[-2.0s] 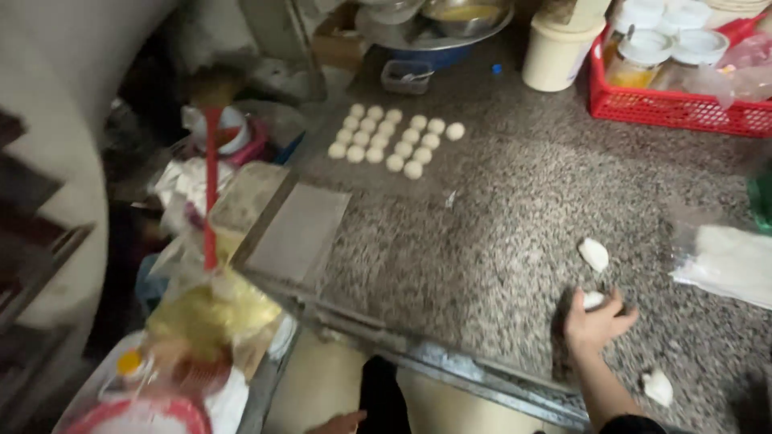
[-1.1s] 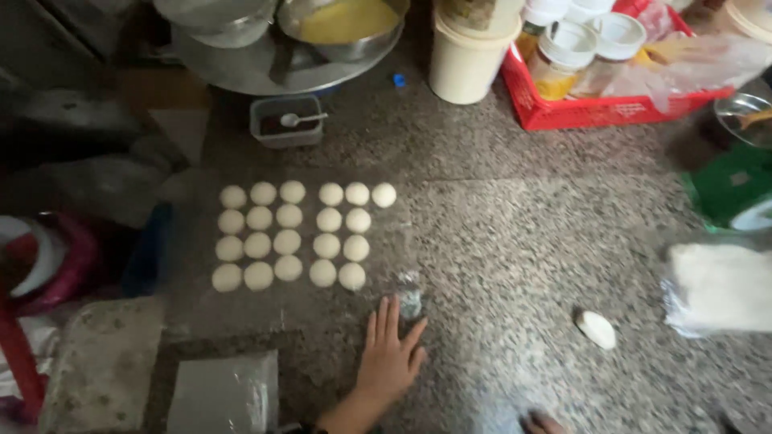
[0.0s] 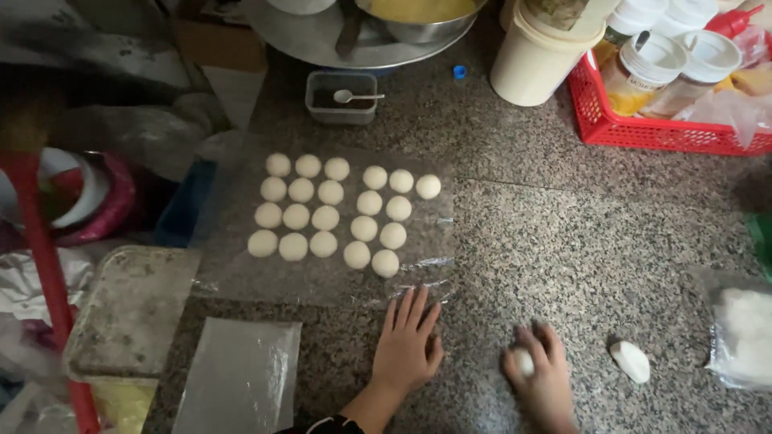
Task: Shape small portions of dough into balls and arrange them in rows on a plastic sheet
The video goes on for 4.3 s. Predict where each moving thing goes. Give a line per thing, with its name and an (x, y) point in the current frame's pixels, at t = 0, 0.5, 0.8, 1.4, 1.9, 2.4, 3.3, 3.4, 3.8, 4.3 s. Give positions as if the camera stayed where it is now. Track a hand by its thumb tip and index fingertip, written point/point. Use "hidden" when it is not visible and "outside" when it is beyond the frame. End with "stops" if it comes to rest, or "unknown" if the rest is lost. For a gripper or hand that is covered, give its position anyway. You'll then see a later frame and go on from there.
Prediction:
white dough piece: (522, 362) (492, 371) (476, 376) (430, 211) stops
white dough piece: (631, 360) (631, 360) (631, 360) (631, 360) (631, 360) (631, 347) (530, 392) (532, 351) (525, 371) (515, 346)
left hand: (441, 336)/(441, 305) (432, 320)/(429, 284) (424, 315)/(418, 277) (427, 319)/(430, 287) (415, 343)/(418, 308) (420, 340)/(422, 303) stops
right hand: (506, 354)/(518, 331) (480, 323)/(508, 304) (467, 389)/(490, 361) (418, 217)/(440, 202) (427, 256)/(457, 227) (615, 327)/(649, 323) (519, 388)/(522, 363) (513, 342)/(528, 315) (507, 366)/(516, 342) (501, 344)/(506, 316)

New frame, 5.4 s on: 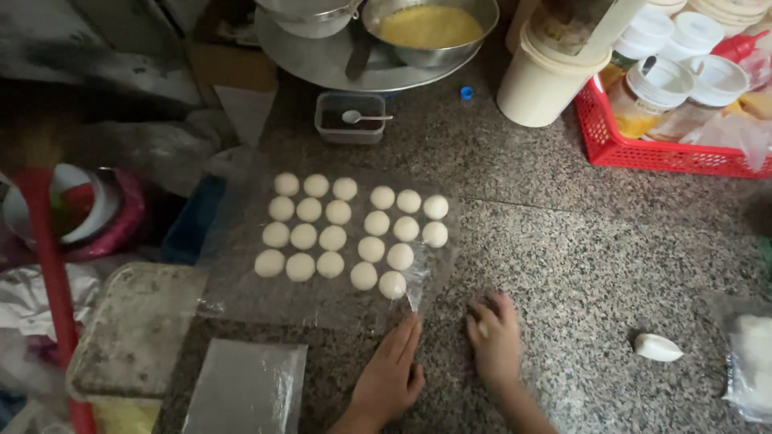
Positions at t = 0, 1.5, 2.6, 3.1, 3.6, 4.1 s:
white dough piece: (484, 327) (447, 295) (430, 260) stops
white dough piece: hidden (661, 398) (621, 427) hidden hidden hidden
left hand: (426, 365)/(423, 323) (431, 345)/(424, 302) (431, 364)/(430, 325) stops
right hand: (470, 318)/(472, 301) (438, 308)/(462, 286) (615, 421)/(624, 402) (566, 407)/(576, 387) (528, 395)/(533, 376) (512, 378)/(515, 358)

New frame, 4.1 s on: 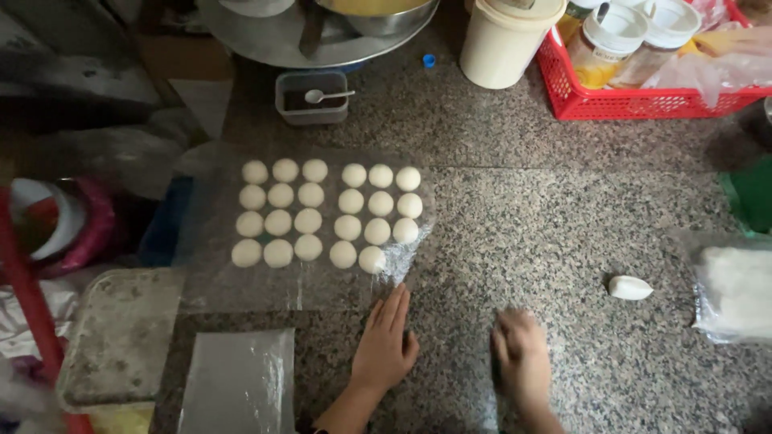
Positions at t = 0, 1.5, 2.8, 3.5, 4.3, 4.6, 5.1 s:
white dough piece: hidden (479, 359) (403, 259) stops
white dough piece: hidden (653, 337) (653, 337) hidden hidden (559, 347) (551, 344)
left hand: (416, 332)/(410, 292) (415, 332)/(409, 294) (421, 336)/(419, 301) (421, 339)/(418, 301) (432, 327)/(437, 302) stops
right hand: (496, 333)/(497, 314) (466, 359)/(464, 344) (442, 311)/(465, 280) (545, 403)/(545, 379) (516, 316)/(527, 294) (541, 349)/(550, 318) (531, 346)/(545, 319)

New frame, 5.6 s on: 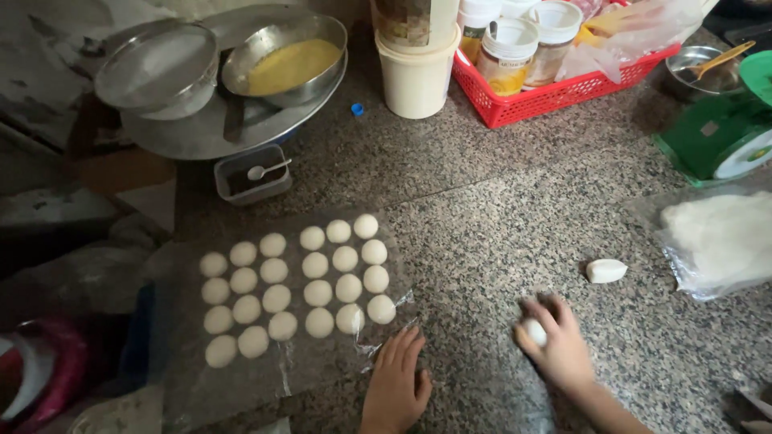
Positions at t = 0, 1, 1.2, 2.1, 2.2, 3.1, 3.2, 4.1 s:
white dough piece: (533, 333) (484, 304) (432, 209) (418, 215) stops
white dough piece: hidden (623, 310) (623, 310) (622, 303) (618, 309) (592, 346) (566, 342) (527, 312)
right hand: (516, 332)/(523, 304) (476, 327)/(504, 292) (426, 224)/(446, 197) (607, 296)/(631, 290) (594, 322)/(581, 306) (574, 338)/(577, 314) (548, 326)/(550, 310) (509, 305)/(516, 280)

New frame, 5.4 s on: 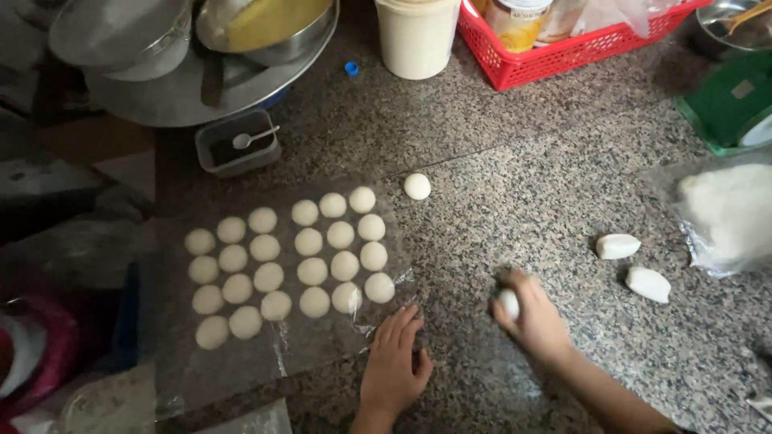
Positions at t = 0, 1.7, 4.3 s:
white dough piece: (508, 304) (437, 211) (437, 211)
left hand: (425, 349)/(424, 321) (419, 348)/(418, 322) (416, 332)/(415, 304)
right hand: (495, 303)/(497, 280) (626, 307)/(617, 297) (490, 316)/(495, 294)

